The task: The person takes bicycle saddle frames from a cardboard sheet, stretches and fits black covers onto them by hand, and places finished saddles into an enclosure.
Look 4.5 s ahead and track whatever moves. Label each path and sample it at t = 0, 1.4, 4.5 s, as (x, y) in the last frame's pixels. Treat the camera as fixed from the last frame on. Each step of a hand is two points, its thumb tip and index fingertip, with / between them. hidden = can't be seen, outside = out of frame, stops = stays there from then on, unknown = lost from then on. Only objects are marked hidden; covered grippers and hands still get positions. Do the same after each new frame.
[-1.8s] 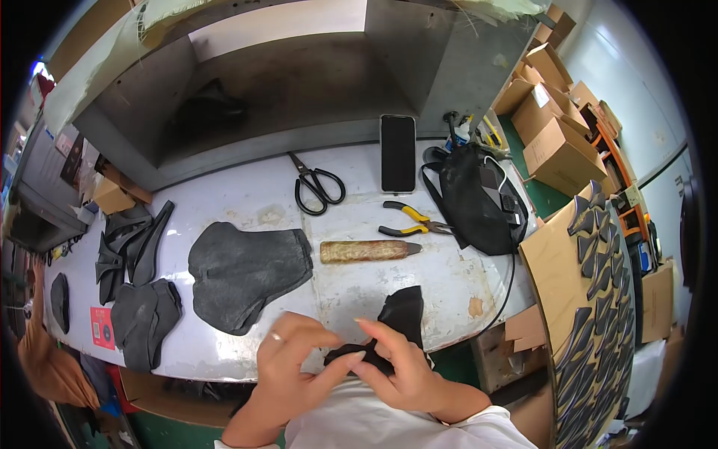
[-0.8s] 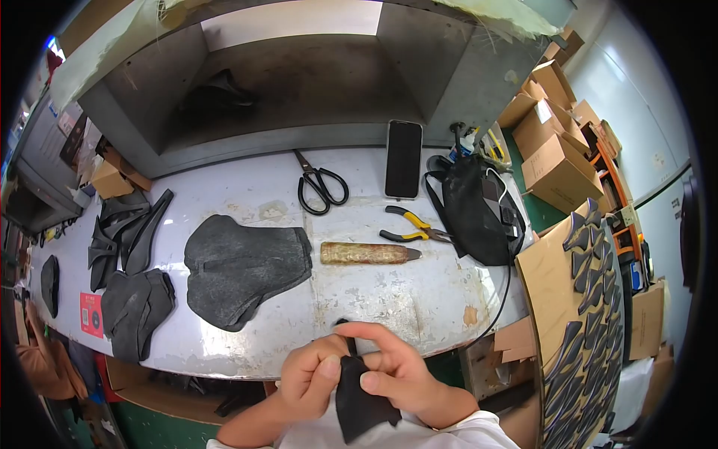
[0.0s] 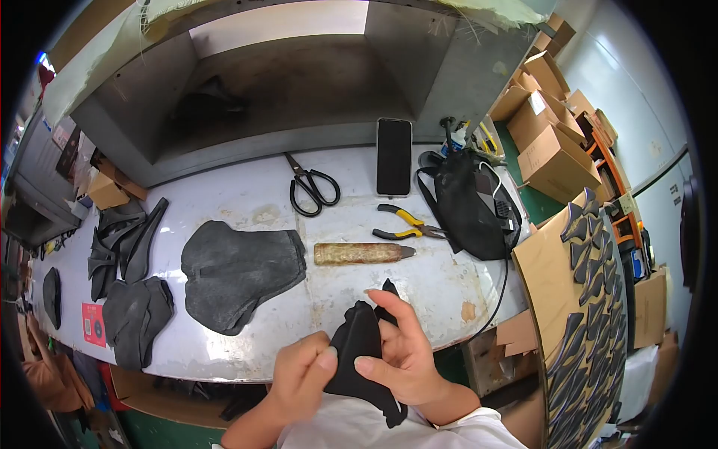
black saddle with fitted cover: (363, 357) (389, 345) hidden
black forked saddle frame: (570, 339) (570, 339) (622, 264)
left hand: (331, 348)/(327, 363) (310, 326)/(331, 330) (345, 342)/(337, 354)
right hand: (361, 361)/(375, 290) (468, 281)/(421, 292) (635, 324)/(650, 322)

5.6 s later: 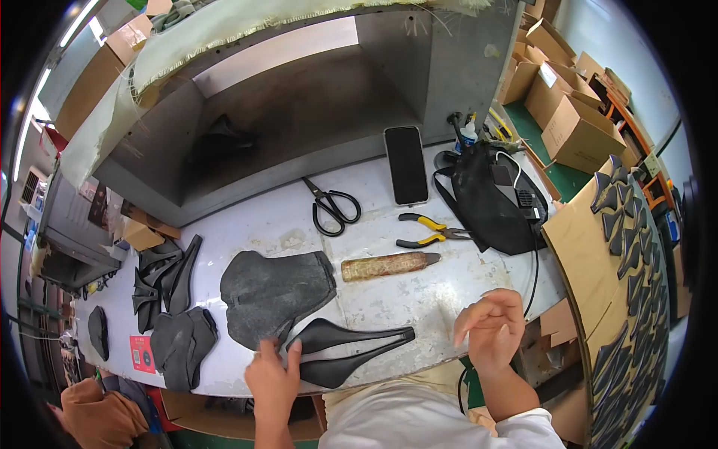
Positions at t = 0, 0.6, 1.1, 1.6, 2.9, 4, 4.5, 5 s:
black saddle cover: (275, 292) (275, 292) (269, 287) (270, 287) (383, 426) (341, 357) (343, 357) (341, 348)
left hand: (294, 345)/(279, 348) (311, 296)/(308, 296) (313, 294)/(307, 292) (288, 289)/(285, 287) (341, 438)/(350, 406) (321, 373)/(299, 331) (319, 373)/(300, 335) (312, 371)/(271, 352)
right hand: (509, 328)/(491, 292) (358, 356)/(354, 332) (334, 307)/(335, 293) (343, 306)/(326, 294) (395, 438)/(397, 420) (407, 332)/(420, 337) (403, 332)/(414, 336) (400, 337)/(408, 333)

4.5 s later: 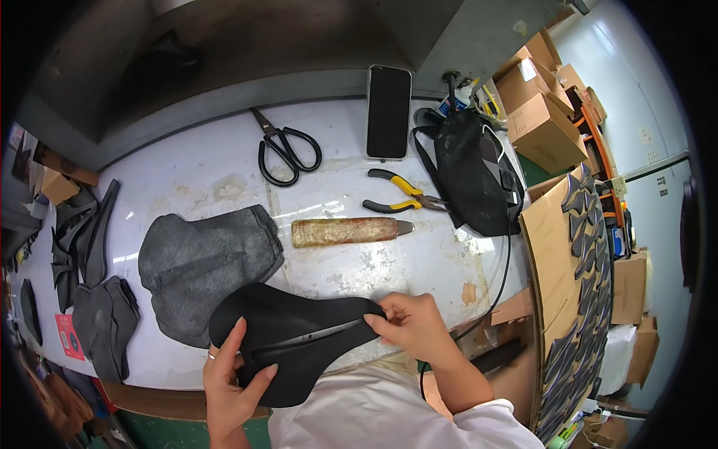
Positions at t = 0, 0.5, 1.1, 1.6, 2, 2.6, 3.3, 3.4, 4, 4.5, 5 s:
black forked saddle frame: (303, 337) (290, 337) (358, 380) (427, 395) (459, 408) (496, 386) (487, 380) (482, 373) (459, 350) (456, 341) (403, 356)
black saddle cover: (289, 339) (282, 334) outside (317, 432) outside (459, 448) (451, 427) (450, 419) (458, 383) (457, 370) (413, 370)
left hand: (270, 372)/(241, 324) (262, 371)/(207, 347) outside (261, 399)/(249, 396) (296, 404)/(301, 393) (351, 414)/(359, 403) (357, 418)/(362, 407) (355, 418)/(355, 411) (350, 414)/(364, 378) (354, 417)/(368, 386) (347, 379)/(319, 310)
right hand: (371, 319)/(384, 323) (370, 327)/(378, 320) (406, 364)/(358, 333) (466, 397)/(451, 384) (483, 369)/(461, 368) (402, 407)/(401, 398) (387, 404)/(390, 404) (383, 403)/(388, 400) (415, 386)/(409, 378) (393, 390)/(386, 371) (365, 405)/(368, 370)

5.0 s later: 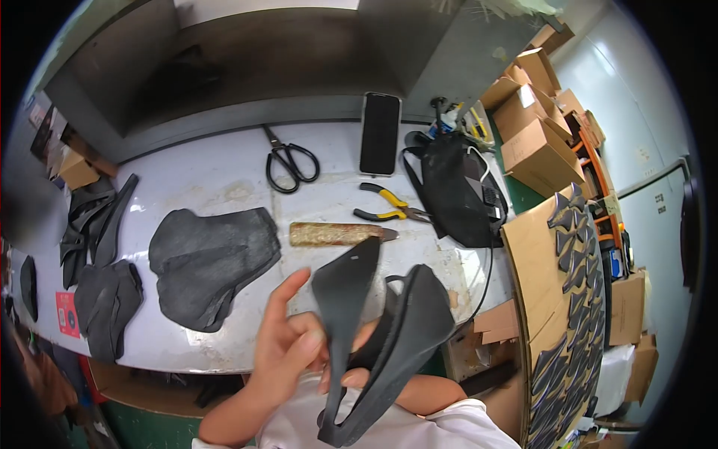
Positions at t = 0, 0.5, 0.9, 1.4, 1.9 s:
black forked saddle frame: (376, 331) (372, 328) (369, 325) (362, 371) (368, 382)
black saddle cover: (381, 337) (380, 328) (377, 336) (372, 388) (376, 395)
left hand: (324, 342)/(306, 284) (330, 322)/(309, 273) (325, 327)/(299, 273) (325, 370)/(322, 313) (330, 375)/(335, 321)
right hand: (341, 378)/(347, 347) (334, 382)/(343, 344) (331, 374)/(342, 338) (371, 358)/(390, 347) (377, 368)/(399, 356)

